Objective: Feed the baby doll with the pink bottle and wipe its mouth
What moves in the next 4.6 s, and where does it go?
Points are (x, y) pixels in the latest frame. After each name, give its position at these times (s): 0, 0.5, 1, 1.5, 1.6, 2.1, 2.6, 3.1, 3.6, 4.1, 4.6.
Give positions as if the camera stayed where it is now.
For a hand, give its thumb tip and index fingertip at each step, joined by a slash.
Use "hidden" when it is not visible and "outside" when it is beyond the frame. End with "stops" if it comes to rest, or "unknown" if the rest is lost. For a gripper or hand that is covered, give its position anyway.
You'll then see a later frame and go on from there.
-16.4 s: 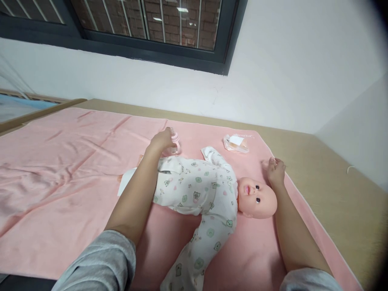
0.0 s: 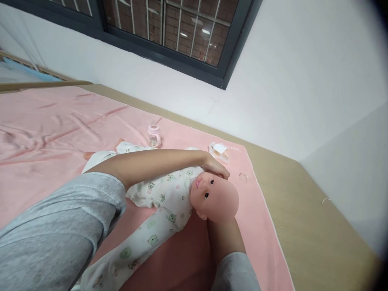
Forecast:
white tissue: (220, 149) (220, 149) (220, 149) (221, 152) (221, 155) (234, 158) (213, 170) (215, 170) (208, 189) stops
right hand: (204, 197)/(210, 202) (221, 157)/(217, 158) (228, 158)/(224, 154) (231, 157)/(228, 155) (231, 155)/(229, 156) (232, 155)/(236, 151) (214, 161)/(213, 152) (215, 160)/(218, 138) (221, 163)/(219, 160) stops

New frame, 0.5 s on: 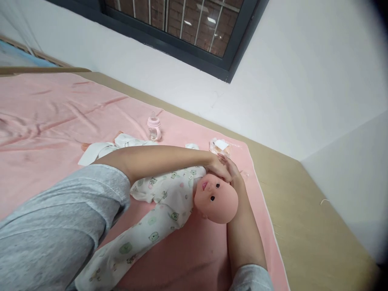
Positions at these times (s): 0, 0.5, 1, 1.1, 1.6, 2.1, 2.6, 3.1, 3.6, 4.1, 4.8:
white tissue: (221, 144) (221, 144) (223, 149) (222, 152) (235, 156) (214, 167) (217, 167) (208, 186) (208, 188) (209, 187) (211, 184)
right hand: (223, 154)/(218, 155) (230, 156)/(225, 151) (233, 154)/(229, 153) (233, 153)/(231, 154) (235, 152)/(239, 149) (218, 158)/(217, 148) (218, 156)/(223, 133) (222, 160)/(220, 157) stops

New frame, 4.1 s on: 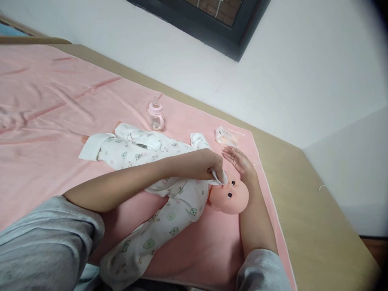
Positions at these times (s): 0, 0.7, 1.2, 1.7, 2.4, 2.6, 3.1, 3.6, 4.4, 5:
white tissue: (218, 178) (220, 174) (221, 171) (223, 171) (226, 176) (227, 176) (226, 173) (221, 175) (221, 177) (222, 172)
left hand: (215, 179)/(224, 186) (215, 173)/(222, 182) (214, 170)/(222, 178) (213, 167)/(226, 177) (214, 171)/(228, 185) (214, 171)/(228, 184) (215, 169)/(227, 182) (207, 169)/(220, 184) (211, 172)/(219, 186) (208, 167)/(220, 180)

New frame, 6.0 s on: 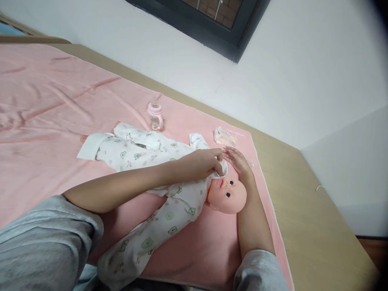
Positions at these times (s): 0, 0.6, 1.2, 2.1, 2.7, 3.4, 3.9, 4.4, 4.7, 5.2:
white tissue: (222, 171) (225, 177) (225, 173) (222, 178) (222, 176) (222, 172) (223, 170) (224, 170) (226, 175) (225, 175)
left hand: (208, 166)/(220, 178) (212, 172)/(224, 186) (213, 170)/(224, 182) (210, 174)/(219, 187) (208, 170)/(217, 183) (207, 168)/(217, 180) (209, 167)/(218, 178) (212, 168)/(221, 179) (215, 172)/(225, 184) (213, 172)/(225, 184)

